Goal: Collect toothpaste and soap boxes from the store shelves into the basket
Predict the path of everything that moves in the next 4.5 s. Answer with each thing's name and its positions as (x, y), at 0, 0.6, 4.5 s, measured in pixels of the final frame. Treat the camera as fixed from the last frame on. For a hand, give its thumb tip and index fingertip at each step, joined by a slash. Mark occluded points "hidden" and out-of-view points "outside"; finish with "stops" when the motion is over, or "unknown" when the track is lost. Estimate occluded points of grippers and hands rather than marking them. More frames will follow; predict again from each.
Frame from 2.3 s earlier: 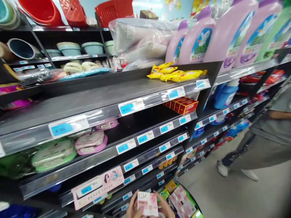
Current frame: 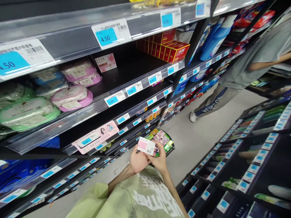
pink Lux soap box: (146, 146) (145, 146) (106, 64)
left hand: (139, 143)/(152, 146) (150, 153)/(142, 139) (142, 159)/(147, 159)
right hand: (147, 151)/(153, 142) (151, 153)/(149, 146) (136, 82)/(132, 81)

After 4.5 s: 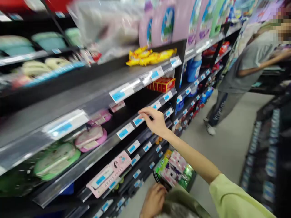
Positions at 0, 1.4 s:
left hand: (164, 195)/(170, 195) (158, 203)/(163, 206)
right hand: (142, 115)/(138, 115) (177, 170)/(180, 165)

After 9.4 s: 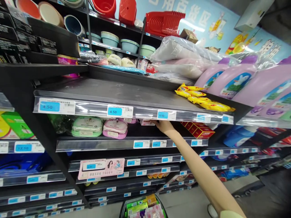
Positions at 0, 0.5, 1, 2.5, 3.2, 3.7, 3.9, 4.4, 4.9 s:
pink Lux soap box: hidden hidden (129, 210) (130, 208) (132, 206) (133, 204) stops
right hand: (150, 119)/(151, 115) (152, 121)/(153, 115) outside (132, 216)/(140, 208) (138, 212)/(143, 207) (139, 209)/(144, 205) (140, 209)/(144, 205) (140, 209)/(145, 206) (141, 209)/(145, 203)

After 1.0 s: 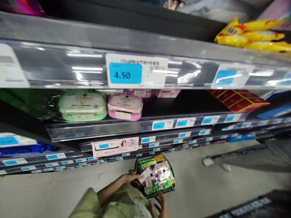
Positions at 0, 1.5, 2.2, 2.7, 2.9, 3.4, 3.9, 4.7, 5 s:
pink Lux soap box: (145, 176) (146, 175) (148, 174) (149, 172) (150, 172) (150, 172) (151, 172) (150, 176) (152, 185)
left hand: (145, 177)/(144, 181) (140, 169)/(140, 165) (141, 171)/(141, 165) (142, 169)/(142, 165) (143, 169)/(143, 164) (143, 168)/(143, 164) (143, 170)/(142, 164) (148, 185)/(148, 176) (152, 197)/(156, 180)
right hand: (152, 196)/(158, 191) (149, 182)/(155, 174) (154, 179)/(158, 174) (155, 178)/(159, 172) (156, 177)/(159, 173) (157, 177)/(160, 172) (157, 177)/(160, 171) (155, 179)/(158, 170) (160, 183)/(152, 172)

